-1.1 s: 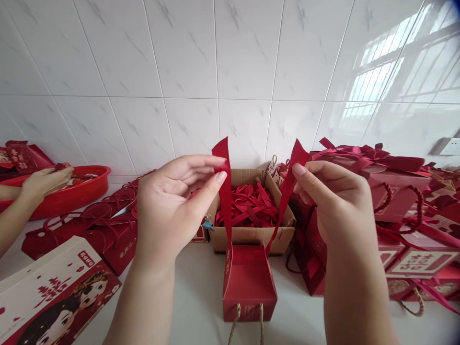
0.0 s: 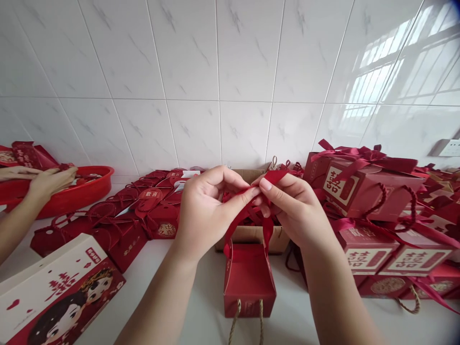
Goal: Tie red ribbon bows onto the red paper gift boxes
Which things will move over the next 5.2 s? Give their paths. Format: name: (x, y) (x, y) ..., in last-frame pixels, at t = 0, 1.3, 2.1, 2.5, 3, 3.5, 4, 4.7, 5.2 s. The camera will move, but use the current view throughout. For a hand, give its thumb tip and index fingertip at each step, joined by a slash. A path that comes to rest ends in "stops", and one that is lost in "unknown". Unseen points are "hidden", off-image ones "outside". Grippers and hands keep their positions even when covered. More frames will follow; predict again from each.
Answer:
red satin ribbon: (255, 192) (254, 217) (250, 261) (248, 262) (247, 263) (247, 262) (248, 262) (249, 270) (252, 279)
open cardboard box of red ribbons: (252, 217) (252, 217) (252, 217) (252, 217) (252, 217) (252, 193) stops
left hand: (259, 189)/(249, 191) (236, 217)/(242, 204) (170, 260)/(175, 258) (170, 270)/(170, 279) (242, 235)/(241, 226) (246, 199)/(243, 195) (235, 254)/(223, 247) (230, 265)/(220, 291) (225, 270)/(222, 289)
right hand: (261, 184)/(257, 192) (279, 206)/(265, 203) (351, 296)/(350, 298) (346, 304)/(348, 315) (345, 306)/(341, 311) (346, 303)/(342, 309) (353, 304)/(348, 305) (268, 270)/(288, 298) (276, 272)/(302, 292)

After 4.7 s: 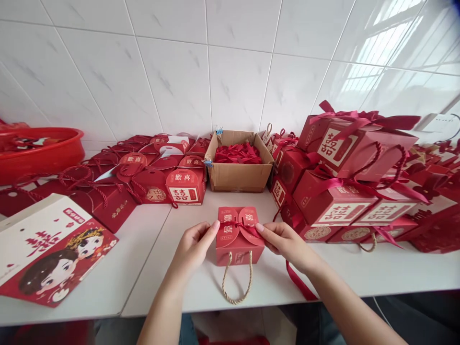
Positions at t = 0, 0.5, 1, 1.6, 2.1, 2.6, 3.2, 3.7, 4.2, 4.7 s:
small red gift box with gold rope handle: (239, 236) (242, 240) (253, 262) (254, 268) (260, 281) (258, 279) (253, 278) (251, 276) (253, 285) (252, 283)
red satin ribbon: (239, 225) (241, 232) (252, 255) (257, 256) (273, 241) (267, 244) (261, 250) (258, 253) (259, 245) (257, 248)
left hand: (220, 222)/(211, 243) (215, 226)/(213, 242) (215, 242)/(218, 250) (231, 228)/(231, 229) (277, 233)/(276, 238) (264, 233)/(265, 233) (235, 242)/(227, 251) (207, 264)/(203, 265) (270, 209)/(277, 210) (253, 241)/(246, 244)
right hand: (256, 224)/(273, 245) (264, 226)/(285, 241) (294, 252)/(299, 268) (292, 249)/(288, 252) (277, 243)/(274, 233) (267, 254)/(259, 251) (267, 255)/(263, 263) (259, 253)/(254, 260) (261, 264)/(270, 280) (255, 257)/(272, 277)

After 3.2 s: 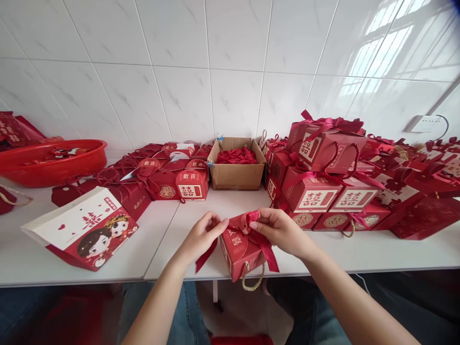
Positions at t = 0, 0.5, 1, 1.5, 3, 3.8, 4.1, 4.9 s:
small red gift box with gold rope handle: (244, 249) (243, 248) (242, 250) (242, 250) (241, 250) (233, 248) (234, 250) (237, 246)
red satin ribbon: (247, 224) (245, 227) (243, 217) (243, 221) (241, 225) (239, 224) (237, 226) (240, 228)
left hand: (228, 220)/(223, 229) (208, 233)/(205, 236) (250, 191)/(256, 192) (240, 214)/(235, 219) (232, 227)/(234, 230) (231, 219)/(229, 219) (231, 225)/(232, 233) (231, 228)/(233, 233)
right hand: (249, 223)/(247, 232) (245, 224)/(242, 231) (246, 232)/(252, 242) (241, 226)/(254, 241) (248, 223)/(243, 227) (241, 225)/(237, 238) (240, 228)/(234, 238) (245, 215)/(249, 221)

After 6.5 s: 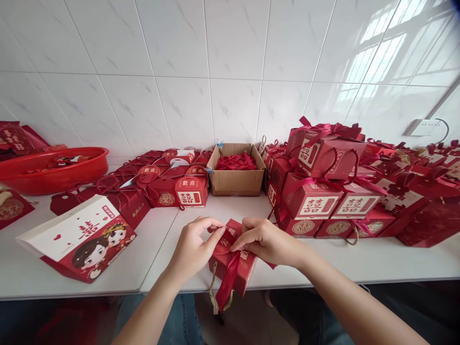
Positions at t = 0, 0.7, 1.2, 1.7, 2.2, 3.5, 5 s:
red satin ribbon: (234, 252) (233, 245) (230, 247) (233, 239) (234, 237) (232, 244) (236, 239)
left hand: (224, 228)/(226, 232) (227, 225)/(228, 231) (223, 225)/(224, 230) (229, 230)/(221, 216) (237, 230)/(234, 229) (226, 229)/(225, 236) (219, 230)/(222, 236)
right hand: (240, 246)/(231, 255) (248, 236)/(232, 243) (247, 244)/(229, 255) (245, 237)/(234, 235) (244, 233)/(240, 233) (231, 244)/(232, 244) (248, 226)/(265, 239)

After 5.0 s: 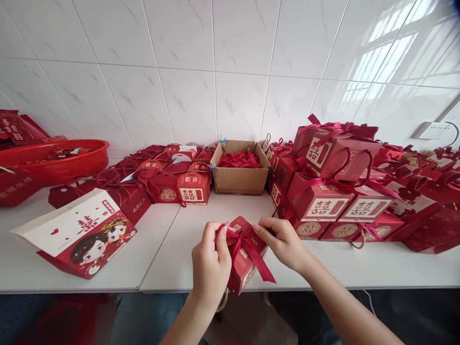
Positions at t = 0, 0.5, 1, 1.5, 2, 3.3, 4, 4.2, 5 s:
small red gift box with gold rope handle: (241, 256) (242, 257) (242, 257) (242, 257) (243, 260) (265, 197) stops
red satin ribbon: (240, 239) (240, 237) (240, 236) (240, 240) (245, 242) (268, 182) stops
left hand: (224, 229)/(226, 235) (221, 228)/(222, 238) (221, 228)/(222, 236) (224, 225)/(224, 232) (228, 254)/(215, 232) (248, 193)/(243, 184) (247, 193)/(246, 189) (252, 202)/(252, 196) unknown
right hand: (254, 225)/(271, 240) (254, 224)/(270, 239) (256, 224)/(271, 240) (257, 223)/(273, 240) (287, 227)/(275, 234) (294, 242)/(290, 255) (289, 241)/(285, 255) (272, 251)/(265, 246) (259, 266)/(253, 243)

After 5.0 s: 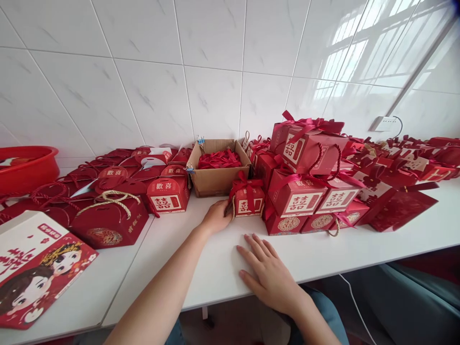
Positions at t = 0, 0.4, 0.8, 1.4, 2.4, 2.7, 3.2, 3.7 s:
right hand: (243, 273)/(236, 249) (249, 257)/(253, 229) (254, 247)/(261, 226) (249, 261)/(244, 247) stops

